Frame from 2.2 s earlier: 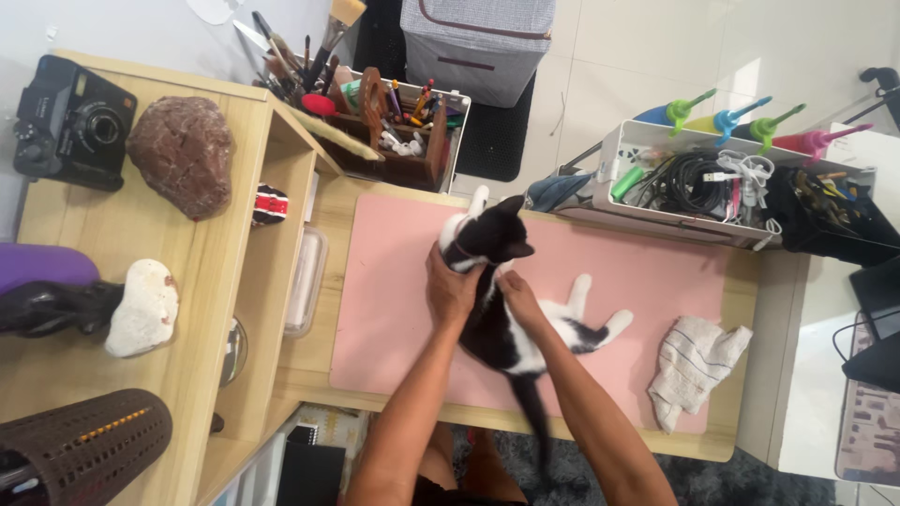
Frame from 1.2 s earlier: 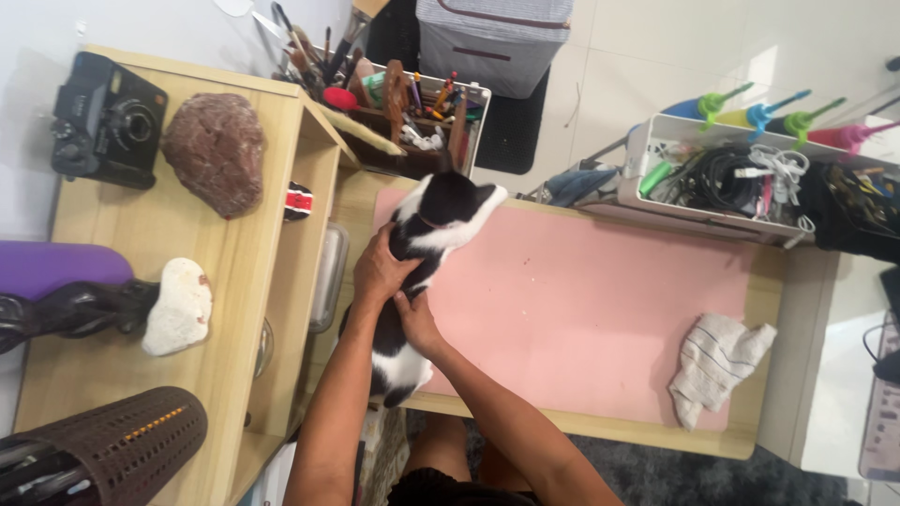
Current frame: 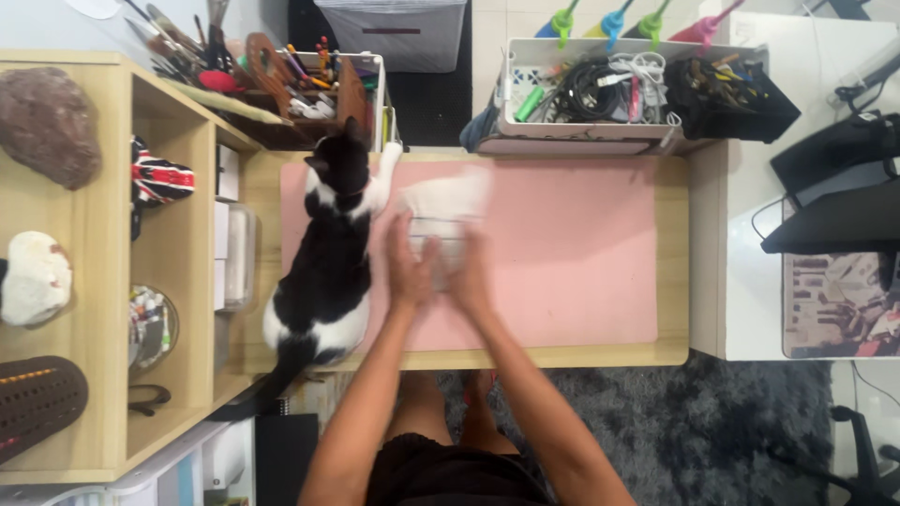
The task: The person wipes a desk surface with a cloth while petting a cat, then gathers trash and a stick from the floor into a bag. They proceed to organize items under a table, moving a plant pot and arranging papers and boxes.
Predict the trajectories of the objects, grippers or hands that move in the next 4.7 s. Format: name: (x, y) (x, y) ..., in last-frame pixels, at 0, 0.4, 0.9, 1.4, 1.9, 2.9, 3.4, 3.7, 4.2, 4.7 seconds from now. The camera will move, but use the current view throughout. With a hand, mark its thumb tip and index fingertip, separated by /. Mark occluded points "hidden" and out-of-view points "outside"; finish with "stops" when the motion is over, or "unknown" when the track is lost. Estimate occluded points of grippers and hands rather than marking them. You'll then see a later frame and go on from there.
white striped cloth: (444, 218) (505, 247) (503, 244) (503, 257) (499, 265) (561, 185) (691, 348) (683, 359) (449, 324) (674, 351)
left hand: (435, 240)/(401, 213) (494, 259)/(499, 228) (490, 269)/(490, 235) (494, 282)/(487, 250) (484, 278)/(480, 245) (544, 200)/(533, 176) (650, 343)/(671, 335) (653, 367)/(670, 363) (409, 332)/(401, 307) (651, 374)/(669, 354)
right hand: (452, 255)/(465, 226) (511, 359)/(492, 364) (629, 327)/(649, 330) (636, 321)/(649, 325) (640, 328)/(642, 334) (642, 387)/(624, 355) (637, 384)/(628, 359) (640, 368)/(630, 351) (571, 358)/(552, 355) (632, 361)/(614, 352)

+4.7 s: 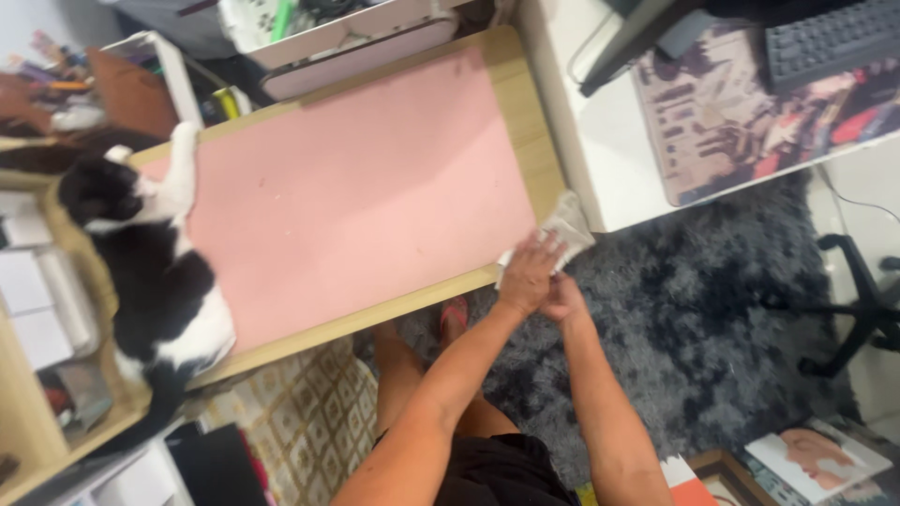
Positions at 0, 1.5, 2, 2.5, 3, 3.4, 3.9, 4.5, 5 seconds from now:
white striped cloth: (554, 240) (765, 329) outside outside outside outside outside outside outside
left hand: (549, 272)/(560, 244) (772, 308)/(783, 299) outside outside outside outside outside outside outside
right hand: (546, 263)/(526, 260) (734, 341)/(718, 328) outside/(898, 262) outside outside outside outside outside outside

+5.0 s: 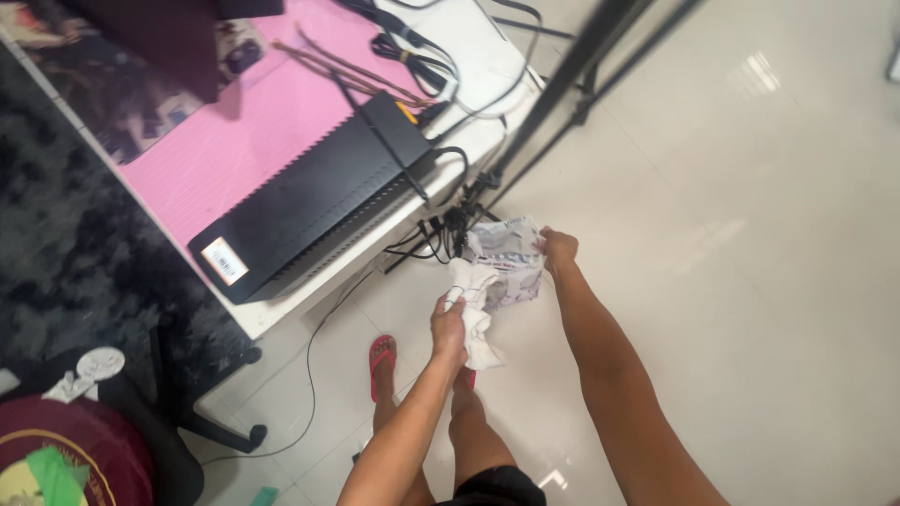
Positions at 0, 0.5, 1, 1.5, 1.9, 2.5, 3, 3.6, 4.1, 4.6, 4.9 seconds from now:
white striped cloth: (472, 309) (479, 309) (504, 316) (599, 326) (787, 354) (767, 224) (702, 85) outside outside outside outside
black power cable: (526, 67) (526, 67) (526, 67) (526, 67) (526, 67) (536, 20) outside (422, 23) (380, 34) (344, 8) (344, 8)
left hand: (462, 298)/(459, 287) (469, 298)/(467, 287) (493, 305)/(488, 290) (597, 313)/(590, 303) (675, 258)/(663, 248) (548, 49)/(536, 34) (524, 12)/(501, 19) outside (360, 33)/(360, 33) (356, 16)/(356, 18) (339, 20)/(329, 39)
right hand: (543, 223)/(540, 226) (528, 231)/(541, 209) (531, 276)/(521, 279) (622, 306)/(595, 305) (816, 324)/(775, 323) (794, 190)/(753, 203) (710, 45)/(682, 69) outside outside outside outside

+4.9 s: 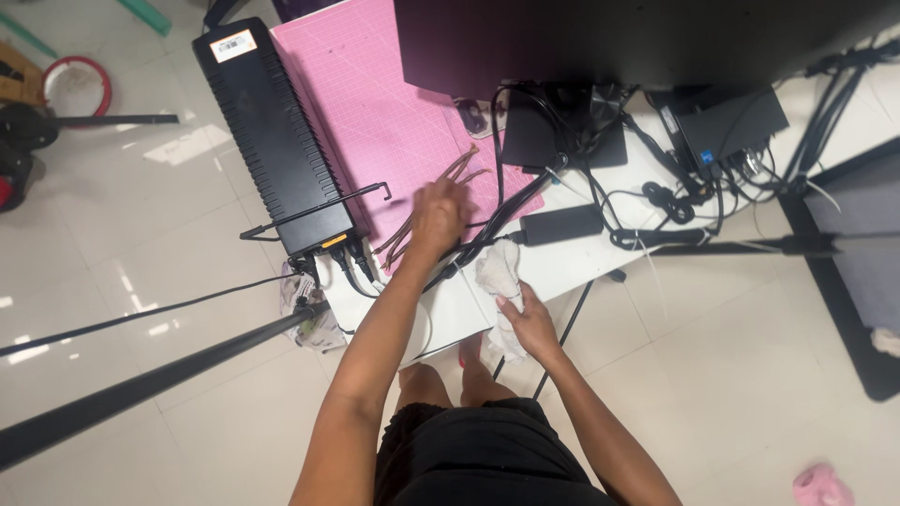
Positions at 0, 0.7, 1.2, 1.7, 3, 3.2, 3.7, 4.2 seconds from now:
white striped cloth: (502, 292) (528, 277) (492, 264) (280, 490) outside outside outside outside
bunch of thin brown sticks: (429, 205) (438, 163) (408, 372) outside outside outside outside outside
left hand: (473, 206)/(465, 194) (434, 184)/(431, 182) (408, 364)/(430, 355) outside outside outside outside outside
right hand: (500, 297)/(512, 279) (531, 286)/(544, 264) (499, 292)/(502, 268) (274, 478)/(265, 460) outside outside outside outside

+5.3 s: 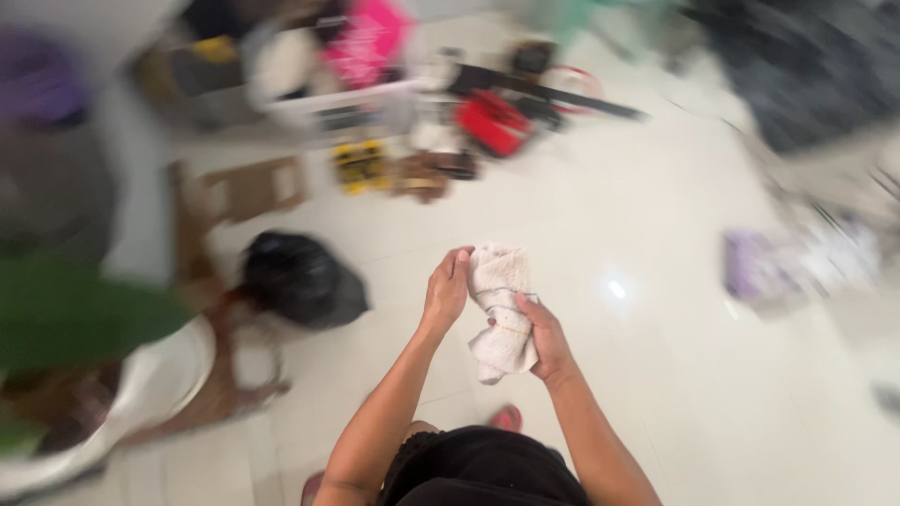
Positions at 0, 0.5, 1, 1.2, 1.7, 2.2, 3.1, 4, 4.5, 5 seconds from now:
white striped cloth: (501, 311) (806, 357) outside outside outside outside (873, 234) outside outside outside
white and purple cat litter bag: (795, 263) (795, 263) (795, 263) (795, 263) (795, 263) (795, 263) (787, 265) outside outside outside
left hand: (462, 253)/(469, 251) (811, 386)/(808, 347) outside outside outside outside (872, 225)/(852, 225) outside outside outside
right hand: (519, 294)/(500, 291) (827, 378)/(788, 345) outside outside outside outside (830, 257)/(822, 263) outside outside outside

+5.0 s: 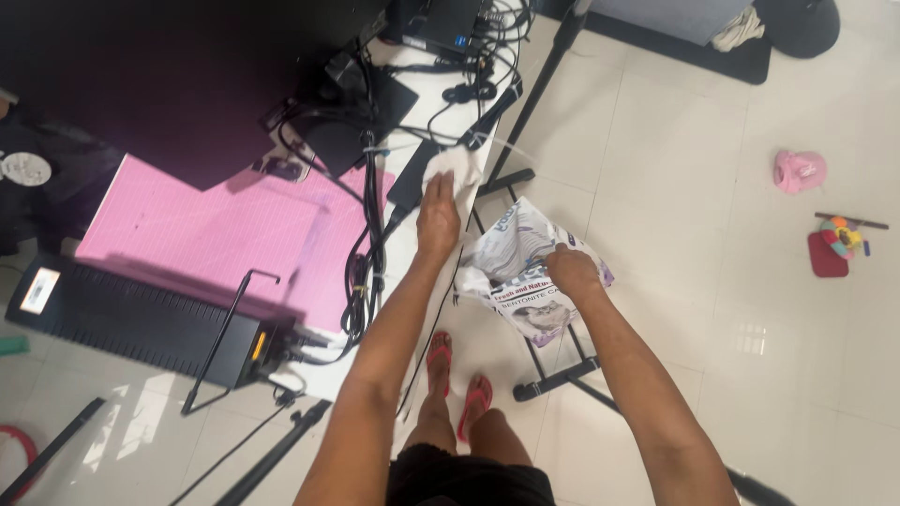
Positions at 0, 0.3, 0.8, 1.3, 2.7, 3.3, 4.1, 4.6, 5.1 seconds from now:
white striped cloth: (449, 174) (473, 193) (422, 217) (456, 182) (518, 210) (592, 190) (657, 33) outside outside
white and purple cat litter bag: (532, 271) (534, 255) (538, 226) (548, 235) (583, 222) (673, 172) (672, 42) outside outside
left hand: (452, 203)/(451, 178) (472, 208)/(472, 182) (428, 247)/(422, 216) (459, 191)/(448, 165) (505, 212)/(504, 199) (576, 184)/(577, 174) (653, 32)/(625, 46) outside outside
right hand: (548, 275)/(554, 267) (560, 224)/(564, 224) (552, 213)/(552, 211) (549, 206)/(550, 206) (647, 220)/(649, 218) (730, 176)/(738, 177) (711, 14)/(710, 11) outside outside

